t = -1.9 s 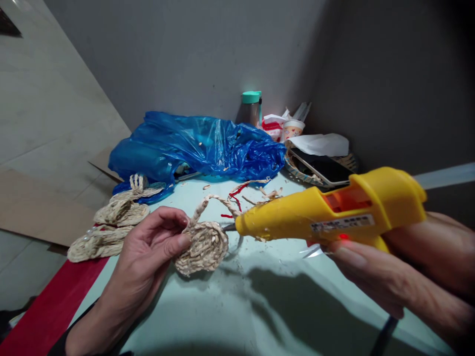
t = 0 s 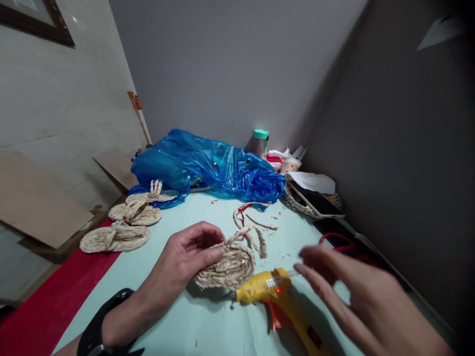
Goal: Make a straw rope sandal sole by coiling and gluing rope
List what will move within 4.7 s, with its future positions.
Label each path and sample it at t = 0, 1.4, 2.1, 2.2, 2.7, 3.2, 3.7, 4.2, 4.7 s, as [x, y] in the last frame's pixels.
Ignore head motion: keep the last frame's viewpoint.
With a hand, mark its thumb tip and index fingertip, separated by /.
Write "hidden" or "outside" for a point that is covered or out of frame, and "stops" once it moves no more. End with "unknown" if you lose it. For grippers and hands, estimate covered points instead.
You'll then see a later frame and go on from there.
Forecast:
coiled straw rope sole with loose tail: [226, 267] [224, 272] [225, 265] [225, 262] [225, 257] [235, 250] [230, 264] [222, 258] [184, 279]
left hand: [226, 248]/[224, 242] [226, 250]/[236, 242] [226, 245]/[234, 239] [226, 244]/[234, 238] [223, 240]/[229, 232] [220, 237]/[229, 231] [222, 247]/[227, 239] [218, 238]/[222, 238] [185, 283]/[202, 288]

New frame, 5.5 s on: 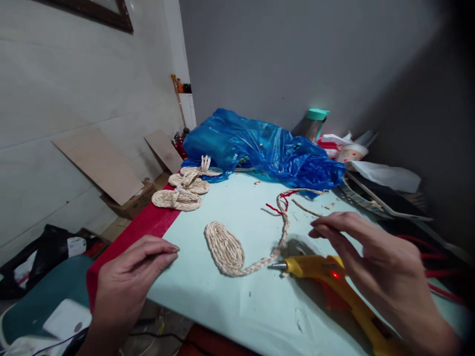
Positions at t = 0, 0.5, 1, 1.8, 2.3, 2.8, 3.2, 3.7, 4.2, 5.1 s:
coiled straw rope sole with loose tail: [224, 247] [224, 247] [224, 247] [215, 271] [212, 280] [205, 280] [211, 273] [274, 256] [307, 220] [361, 210]
left hand: [175, 252]/[177, 252] [173, 254]/[180, 256] [171, 258]/[160, 285] [177, 298]/[193, 252] [195, 305]/[202, 238] [189, 299]/[201, 241] [205, 282]/[213, 233] [290, 254]/[268, 215] [344, 218]/[331, 200] [352, 189]/[351, 188]

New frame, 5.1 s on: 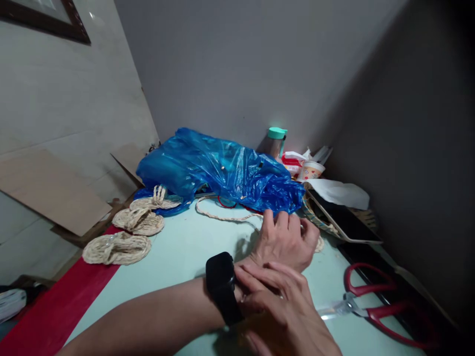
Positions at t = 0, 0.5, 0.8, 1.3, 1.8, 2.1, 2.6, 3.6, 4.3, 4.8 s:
coiled straw rope sole with loose tail: [318, 243] [315, 242] [308, 239] [270, 198] [241, 243] [238, 260] [243, 267] [249, 266] [255, 290] [254, 275]
left hand: [303, 228]/[304, 222] [295, 232]/[299, 225] [291, 230]/[293, 223] [274, 205]/[279, 196] [242, 236]/[246, 212] [242, 251]/[241, 218] [245, 253]/[241, 219] [256, 252]/[255, 220] [262, 281]/[265, 236] [271, 295]/[268, 237]
right hand: [253, 313]/[239, 296] [280, 296]/[276, 288] unknown

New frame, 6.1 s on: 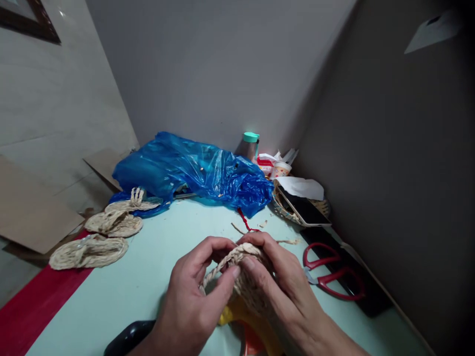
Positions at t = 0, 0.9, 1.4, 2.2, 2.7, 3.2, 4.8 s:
coiled straw rope sole with loose tail: [248, 278] [240, 288] [240, 281] [237, 270] [239, 288] [234, 292] [242, 235]
left hand: [236, 263]/[239, 256] [231, 266]/[236, 261] [233, 253]/[233, 234] [227, 239]/[225, 227] [236, 251]/[229, 247] [232, 253]/[225, 252] [249, 197]/[245, 195]
right hand: [245, 256]/[238, 258] [247, 263]/[236, 274] [251, 245]/[238, 221] [239, 257]/[240, 263] [233, 260]/[244, 277] [230, 266]/[243, 283] [276, 202]/[258, 198]

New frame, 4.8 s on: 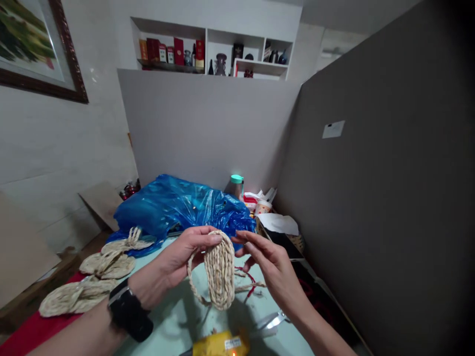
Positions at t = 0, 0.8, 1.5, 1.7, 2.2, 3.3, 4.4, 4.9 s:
coiled straw rope sole with loose tail: [220, 269] [215, 233] [219, 241] [219, 240] [220, 240] [227, 248] [225, 258] [229, 260]
left hand: [226, 239]/[224, 237] [220, 210]/[218, 210] [226, 217]/[224, 218] [225, 217]/[222, 218] [226, 216]/[223, 216] [235, 228]/[232, 228] [238, 238]/[232, 221] [237, 234]/[234, 222]

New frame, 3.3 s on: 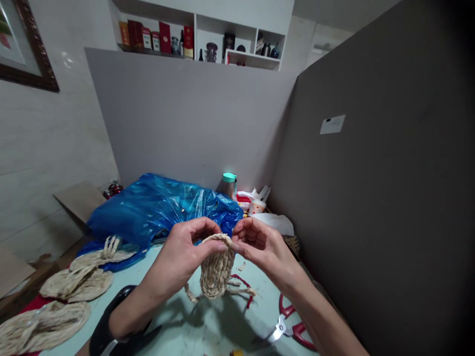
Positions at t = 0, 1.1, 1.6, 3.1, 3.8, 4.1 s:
coiled straw rope sole with loose tail: [217, 266] [215, 278] [220, 280] [241, 228] [229, 260] [229, 279]
left hand: [226, 241]/[223, 240] [230, 251]/[223, 231] [230, 246]/[225, 231] [187, 199]/[186, 197] [173, 194]/[171, 210] [176, 199]/[168, 225]
right hand: [230, 242]/[234, 235] [230, 248]/[229, 237] [232, 244]/[226, 223] [256, 226]/[244, 223] [244, 253]/[230, 244] [240, 267]/[227, 261]

